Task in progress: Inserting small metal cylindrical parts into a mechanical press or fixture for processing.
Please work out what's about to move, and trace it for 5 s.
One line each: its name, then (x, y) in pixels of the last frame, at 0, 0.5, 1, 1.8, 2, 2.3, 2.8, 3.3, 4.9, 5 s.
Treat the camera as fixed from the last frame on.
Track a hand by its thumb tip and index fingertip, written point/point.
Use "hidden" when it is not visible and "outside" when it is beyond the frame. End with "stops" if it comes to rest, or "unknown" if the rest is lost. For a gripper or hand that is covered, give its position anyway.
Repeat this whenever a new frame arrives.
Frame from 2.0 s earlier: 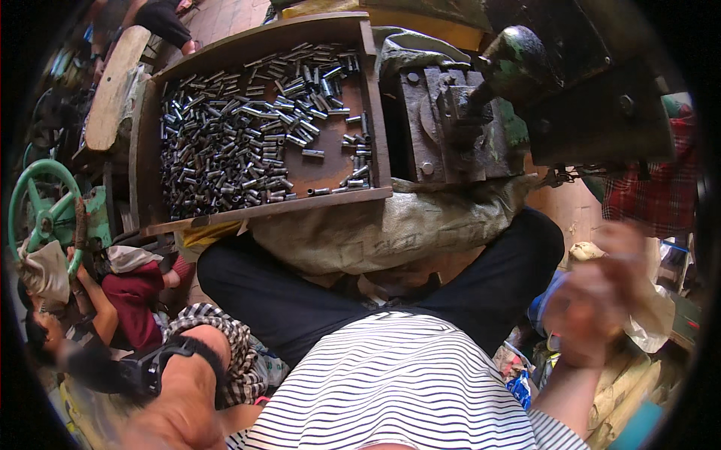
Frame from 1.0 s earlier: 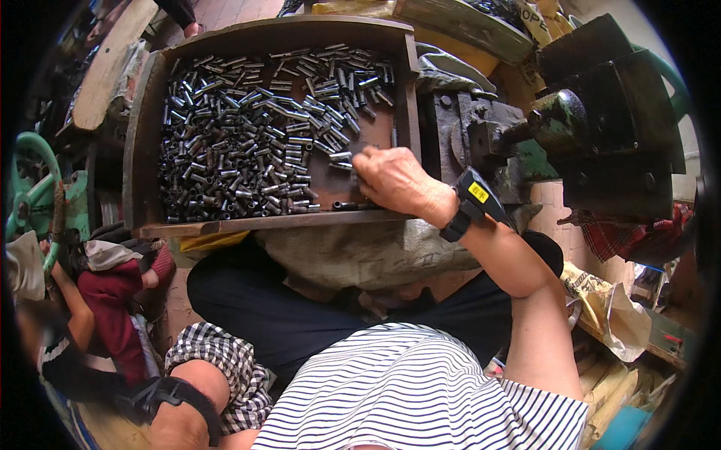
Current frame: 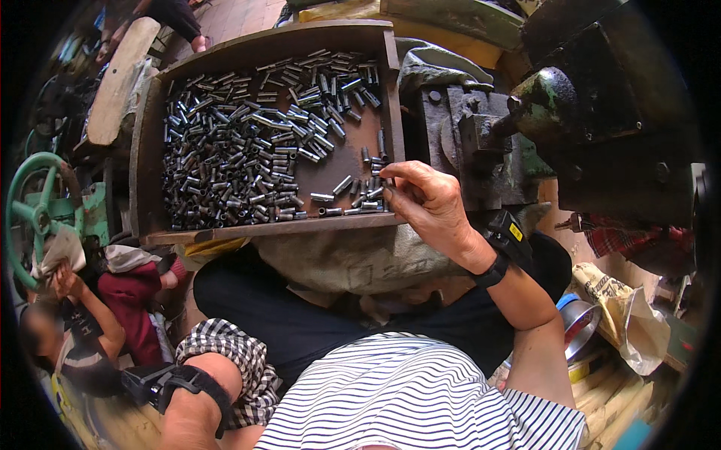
small metal pin: (384, 182) (406, 193) (405, 191) (405, 185) (399, 189) (370, 165) (359, 174) (365, 172) (344, 121) (350, 114)
hollow metal sleeve: hidden hidden hidden hidden hidden (336, 161) (345, 175) (352, 175) (298, 155) (297, 141)
right hand: (390, 196)/(387, 176) (406, 202)/(404, 185) (406, 203)/(405, 188) (405, 196)/(404, 181) (400, 190)/(406, 182) (375, 169)/(375, 170) (372, 165)/(371, 167) (379, 159)/(376, 166) (344, 148)/(350, 154) (344, 139)/(351, 142)

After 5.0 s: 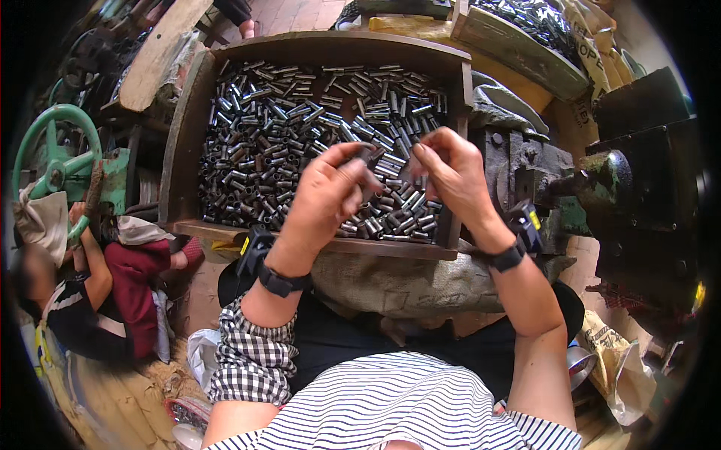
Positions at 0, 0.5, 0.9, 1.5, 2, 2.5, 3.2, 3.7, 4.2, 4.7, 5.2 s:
hollow metal sleeve: (366, 155) (378, 164) (388, 171) (402, 182) (396, 182) (397, 183) (352, 165) (321, 153) (343, 166) (366, 179) (389, 193)
small metal pin: hidden (412, 153) (431, 204) (430, 202) (434, 199) (434, 199) (430, 210) hidden hidden hidden hidden
hollow metal sleeve: hidden hidden hidden (416, 198) (420, 196) (422, 197) (368, 170) (329, 152) (353, 164) (377, 176) (401, 189)
small metal pin: hidden hidden hidden hidden hidden hidden hidden hidden (419, 193) (437, 209) (433, 195)
left hand: (366, 171)/(373, 153) (365, 185)/(355, 176) (365, 182)/(353, 177) (407, 192)/(415, 190) (412, 190)/(415, 188) (412, 188)/(415, 187) (420, 219)/(435, 194) (341, 157)/(344, 147) (367, 176)/(372, 170) (378, 182)/(378, 176) (416, 202)/(419, 193)
right hand: (412, 163)/(417, 166) (420, 162)/(423, 150) (438, 221)/(436, 204) (444, 204)/(437, 200) (451, 197)/(447, 194) (450, 195)/(449, 191) (440, 208)/(440, 200) (403, 154)/(405, 151) (423, 200)/(430, 187) (435, 217)/(442, 206) (449, 188)/(446, 186)

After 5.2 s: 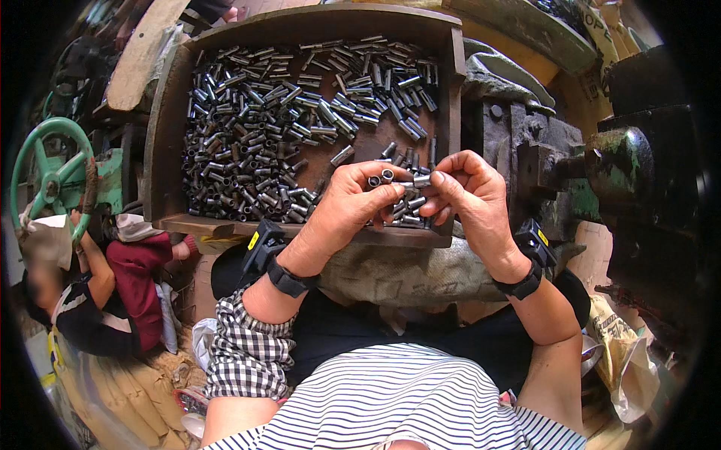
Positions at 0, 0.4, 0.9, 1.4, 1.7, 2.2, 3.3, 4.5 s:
red plaid cloth: (642, 309) (642, 309) (642, 309) (642, 309) (642, 309) (642, 309) (642, 309) (654, 280)
hollow metal sleeve: (373, 181) (366, 174) (368, 173) (373, 179) (370, 179) (372, 176) (383, 181) (467, 154)
hollow metal sleeve: (386, 175) (379, 171) (380, 170) (384, 177) (381, 175) (386, 172) (398, 177) (477, 156)
small metal pin: (422, 181) (423, 182) (424, 183) (422, 193) (425, 189) (427, 187) (436, 189) (511, 174)
hollow metal sleeve: (404, 184) (409, 183) (409, 184) (410, 192) (411, 194) (414, 188) (424, 191) (500, 173)
left hand: (403, 190)/(407, 180) (397, 180)/(401, 173) (397, 177)/(401, 176) (397, 181)/(403, 184) (399, 183)/(403, 183) (401, 174)/(408, 176) (409, 182)/(421, 184) (498, 172)/(489, 164)
right hand: (440, 174)/(438, 170) (440, 172)/(436, 176) (441, 171)/(436, 175) (434, 189)/(443, 191) (432, 190)/(444, 194) (442, 179)/(446, 184) (452, 178)/(454, 184) (667, 306)/(672, 290)

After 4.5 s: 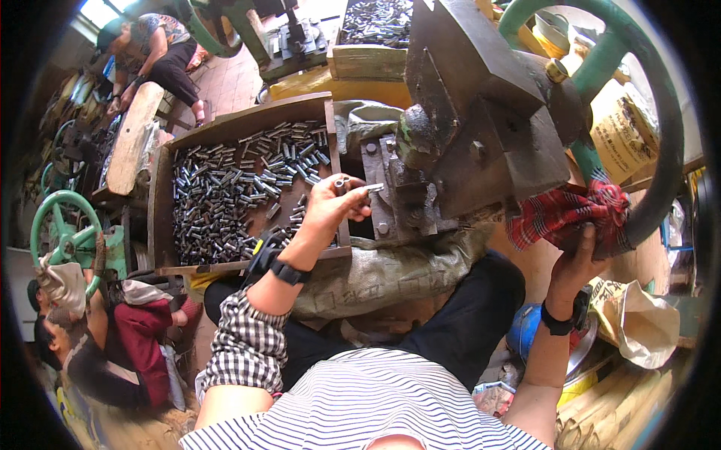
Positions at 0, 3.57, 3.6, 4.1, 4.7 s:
green press handwheel: (603, 107) (649, 188) (649, 189) hidden hidden
red plaid cloth: (572, 216) (658, 201) (655, 192) (503, 229) (503, 229)
left hand: (363, 189)/(362, 186) (400, 181)/(398, 181) (395, 182)/(394, 181) (298, 215)/(299, 207) (309, 219)/(303, 211)
right hand: (596, 229)/(602, 214) (636, 244)/(629, 224) (638, 239)/(630, 219) (580, 273)/(582, 258) (342, 224)/(339, 222)

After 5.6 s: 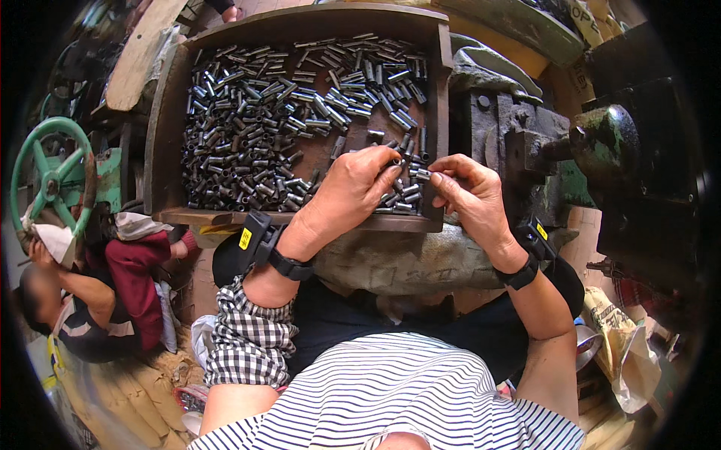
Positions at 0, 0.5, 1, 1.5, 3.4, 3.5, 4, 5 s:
hollow metal sleeve: (395, 163) (420, 173) (417, 170) (420, 171) hidden hidden (372, 154) (382, 149)
left hand: (398, 172)/(398, 162) (413, 175)/(416, 167) (408, 165)/(414, 156) (410, 165)/(416, 163) (368, 156)/(365, 142) (362, 153)/(356, 143) (382, 157)/(379, 149) (399, 156)/(405, 146)
right hand: (435, 184)/(434, 176) (444, 180)/(441, 171) (448, 172)/(443, 167) (448, 170)/(444, 167) (407, 117)/(406, 111) (406, 120)/(403, 112) (419, 153)/(425, 140) (429, 149)/(430, 150)

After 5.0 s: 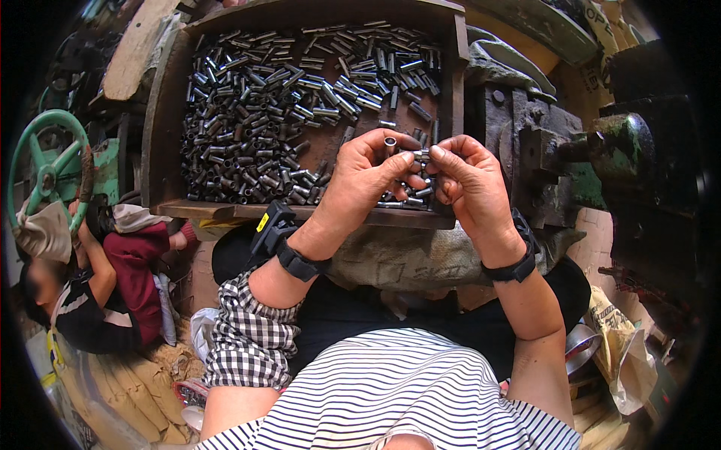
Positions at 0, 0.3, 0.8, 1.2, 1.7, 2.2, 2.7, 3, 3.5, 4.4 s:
red plaid cloth: (647, 292) (647, 292) (647, 292) (647, 292) (647, 292) (647, 292) (647, 292) (647, 292) (647, 292) (657, 282)
hollow metal sleeve: (390, 146) (389, 146) (377, 139) (367, 134) (378, 138) (390, 142) (403, 146) (404, 149) (420, 165) (479, 125)
hollow metal sleeve: (415, 156) (415, 155) (398, 142) (384, 133) (395, 138) (405, 143) (416, 149) (419, 151) (439, 171) (489, 129)
small metal pin: hidden hidden hidden hidden hidden (428, 152) (449, 170) (451, 170) (459, 185) (510, 143)
hollow metal sleeve: hidden hidden hidden hidden hidden hidden (431, 168) (437, 168) (451, 186) (500, 142)
left hand: (408, 154)/(414, 144) (410, 155)/(415, 147) (409, 178)/(431, 135) (376, 143)/(388, 123) (384, 155)/(380, 143) (400, 153)/(388, 147) (419, 158)/(427, 156) (427, 161)/(430, 159) (446, 183)/(441, 184) (496, 139)/(492, 135)
right hand: (441, 149)/(441, 150) (444, 150)/(442, 152) (436, 157)/(440, 162) (417, 131)/(419, 125) (421, 128)/(419, 116) (428, 164)/(436, 143) (468, 166)/(464, 164) (469, 165)/(464, 166) (472, 177)/(470, 178) (660, 291)/(668, 282)

